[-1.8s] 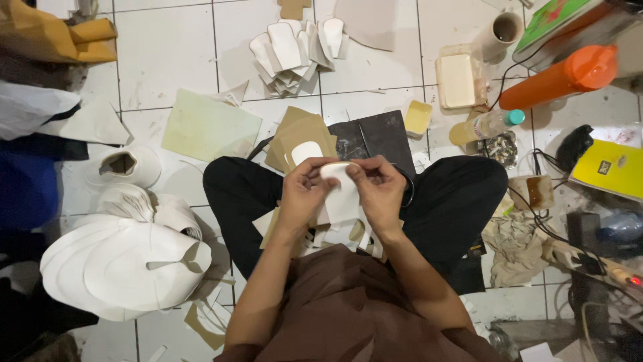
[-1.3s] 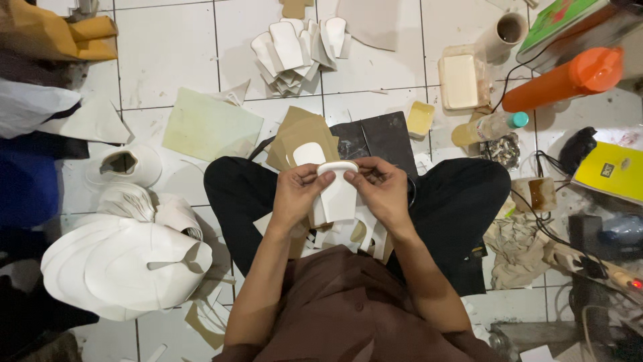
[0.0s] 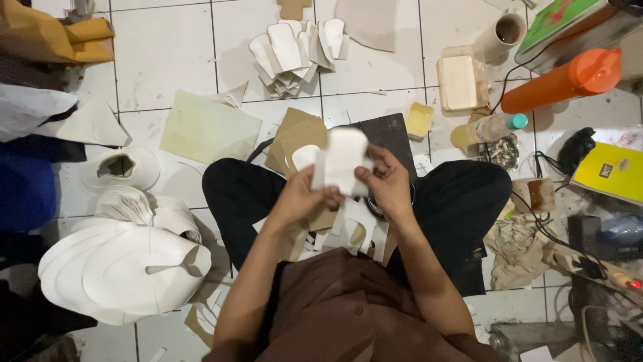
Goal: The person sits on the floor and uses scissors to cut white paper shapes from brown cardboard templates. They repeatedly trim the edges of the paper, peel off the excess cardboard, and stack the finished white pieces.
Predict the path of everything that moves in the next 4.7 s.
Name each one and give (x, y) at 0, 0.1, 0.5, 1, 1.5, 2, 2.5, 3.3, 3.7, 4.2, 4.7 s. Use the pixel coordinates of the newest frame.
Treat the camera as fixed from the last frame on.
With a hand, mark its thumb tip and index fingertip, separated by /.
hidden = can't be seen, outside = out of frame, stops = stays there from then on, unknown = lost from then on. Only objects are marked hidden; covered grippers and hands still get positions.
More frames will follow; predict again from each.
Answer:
white shoe-tongue piece with trimmed backing: (344, 161) (318, 122) (284, 52) (285, 63) stops
white shoe-tongue piece on tan backing: (306, 159) (306, 159) (306, 159) (314, 170) (284, 163) (314, 266) (369, 289) (368, 323) (375, 292) hidden hidden
large black scissors: (373, 163) (373, 163) (373, 163) (380, 183) (435, 215) (370, 310) (387, 312) (394, 303) (509, 355) outside outside
left hand: (346, 196)/(340, 179) (323, 152)/(315, 146) (286, 75)/(279, 87) (317, 163)/(295, 143) (237, 144)/(231, 130) (306, 177)/(294, 156) (338, 197)/(322, 171) (319, 203)/(312, 192) (343, 230)/(338, 156) (300, 236)/(331, 168) (311, 241)/(352, 181)
right hand: (356, 169)/(367, 146) (369, 160)/(378, 139) (394, 183)/(395, 175) (380, 202)/(397, 186) (400, 204)/(405, 194) (361, 279)/(360, 252) (374, 302)/(372, 262) (384, 300)/(380, 261) (358, 217)/(386, 181) (380, 311)/(366, 275) (384, 324)/(393, 291)

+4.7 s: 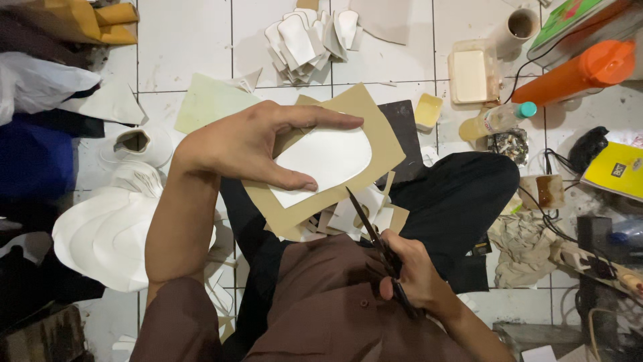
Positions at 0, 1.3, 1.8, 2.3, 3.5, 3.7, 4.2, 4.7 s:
white shoe-tongue piece on tan backing: (321, 161) (349, 198) (316, 165) (348, 181) (327, 199) (320, 199) stops
large black scissors: (381, 246) (400, 167) (374, 223) (382, 201) (379, 222) (376, 222) stops
left hand: (314, 185)/(355, 125) (363, 194)/(362, 172) (329, 155)/(321, 135) (361, 180)/(349, 150) (355, 185)/(342, 191) (350, 190)/(350, 192) (342, 203)/(313, 184) (337, 201)/(325, 189)
right hand: (381, 286)/(393, 262) (375, 189)/(377, 189) (374, 255)/(365, 244) (388, 246)/(357, 189) (398, 267)/(368, 244) (392, 269)/(382, 262) (396, 269)/(387, 266) (409, 275)/(373, 264)

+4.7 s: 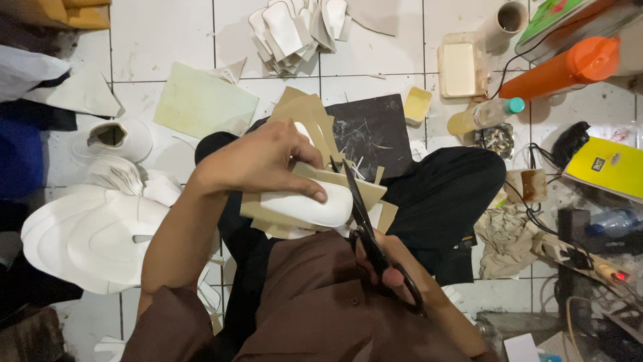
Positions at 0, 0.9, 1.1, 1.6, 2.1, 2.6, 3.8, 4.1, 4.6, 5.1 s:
white shoe-tongue piece on tan backing: (306, 203) (292, 211) (293, 213) (315, 212) (282, 199) (336, 170) (352, 170) (345, 172) (330, 167) (333, 170)
large black scissors: (365, 225) (374, 246) (375, 245) (371, 153) (369, 148) stops
tan backing offcut strip: hidden hidden hidden (368, 205) (374, 235) hidden (376, 233) stops
left hand: (326, 202)/(314, 188) (310, 226)/(303, 190) (309, 231)/(304, 192) (320, 210)/(341, 192) (270, 174)/(285, 155) (326, 170)/(311, 150) (336, 170)/(343, 174) (336, 178)/(337, 189) (339, 161)/(336, 152) (336, 164)/(336, 159)
right hand: (401, 279)/(364, 265) (382, 278)/(389, 276) (390, 286)/(384, 279) (373, 178)/(388, 163) (361, 200)/(354, 196) (348, 198)/(347, 191) (379, 148)/(378, 151) (360, 148)/(362, 152) (355, 152)/(368, 132) (364, 161)/(359, 162)

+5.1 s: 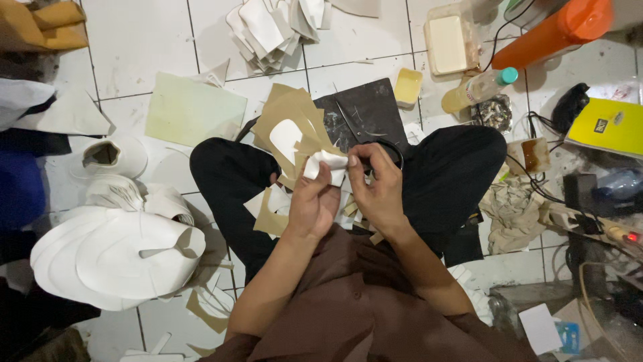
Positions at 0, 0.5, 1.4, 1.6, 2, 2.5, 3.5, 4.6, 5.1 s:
white shoe-tongue piece on tan backing: (325, 167) (329, 183) (330, 178) (332, 178) (329, 177) (325, 162) (341, 170) (340, 174) (339, 184)
left hand: (328, 160)/(327, 155) (362, 187)/(335, 191) (329, 163)/(323, 166) (326, 166)/(328, 163) (329, 171)/(323, 176) (314, 159)/(319, 152) (326, 165)/(331, 161) (329, 163)/(333, 155) (340, 170)/(340, 168)
right hand: (355, 154)/(350, 155) (356, 173)/(354, 161) (338, 175)/(349, 158) (347, 164)/(348, 165) (350, 154)/(344, 160) (346, 159)/(352, 149) (361, 156)/(354, 155) (355, 168)/(360, 163) (356, 162)/(361, 160)

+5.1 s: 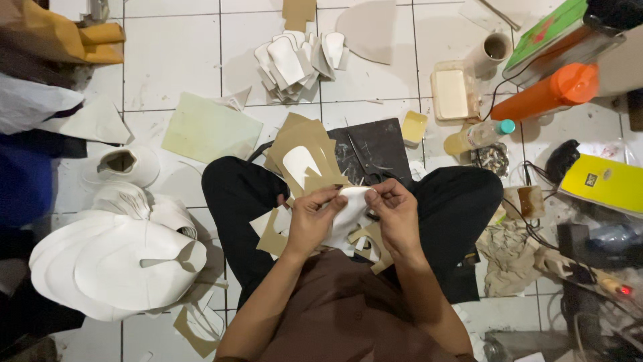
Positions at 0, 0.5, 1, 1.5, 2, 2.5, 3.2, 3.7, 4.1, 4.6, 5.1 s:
white shoe-tongue piece on tan backing: (348, 209) (348, 230) (346, 230) (355, 225) (348, 223) (344, 229) (346, 224) (352, 217) (347, 221) (346, 228) (349, 227)
left hand: (351, 197)/(350, 194) (338, 205)/(340, 205) (335, 206)/(339, 202) (354, 218)/(345, 200) (336, 201)/(335, 200) (337, 203)/(338, 205) (340, 202)/(338, 206) (345, 199)/(341, 201) (332, 200)/(334, 203) (334, 201)/(340, 208) (343, 197)/(345, 200)
right hand: (365, 191)/(369, 190) (352, 209)/(359, 203) (351, 209)/(358, 196) (364, 197)/(377, 185) (362, 204)/(361, 203) (349, 202)/(352, 203) (357, 203)/(359, 205) (374, 198)/(371, 198) (367, 202)/(365, 203) (361, 198)/(354, 209) (365, 197)/(364, 206)

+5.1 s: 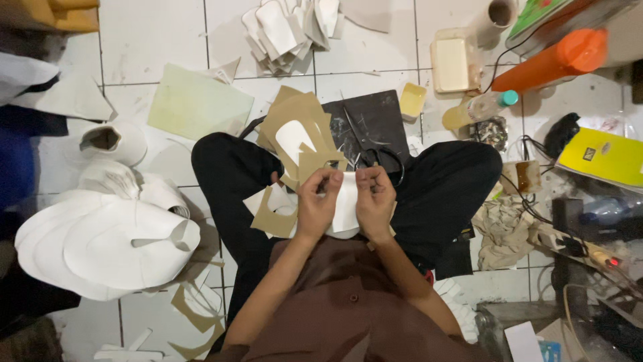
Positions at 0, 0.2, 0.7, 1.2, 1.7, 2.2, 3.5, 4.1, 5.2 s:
white shoe-tongue piece on tan backing: (345, 202) (342, 204) (342, 200) (342, 195) (345, 186) (341, 179) (343, 187) (348, 184) (293, 5)
left hand: (339, 171)/(341, 175) (348, 174)/(345, 175) (335, 170)/(336, 174) (331, 174)/(330, 179) (342, 176)/(338, 183) (347, 185)/(336, 182) (335, 172)/(332, 170) (350, 197)/(342, 182) (306, 142)/(277, 120)
right hand: (361, 171)/(361, 180) (355, 174)/(354, 178) (358, 172)/(350, 186) (365, 170)/(358, 178) (368, 169)/(364, 179) (368, 171)/(360, 178) (357, 168)/(357, 172) (362, 161)/(364, 154) (371, 176)/(384, 159)

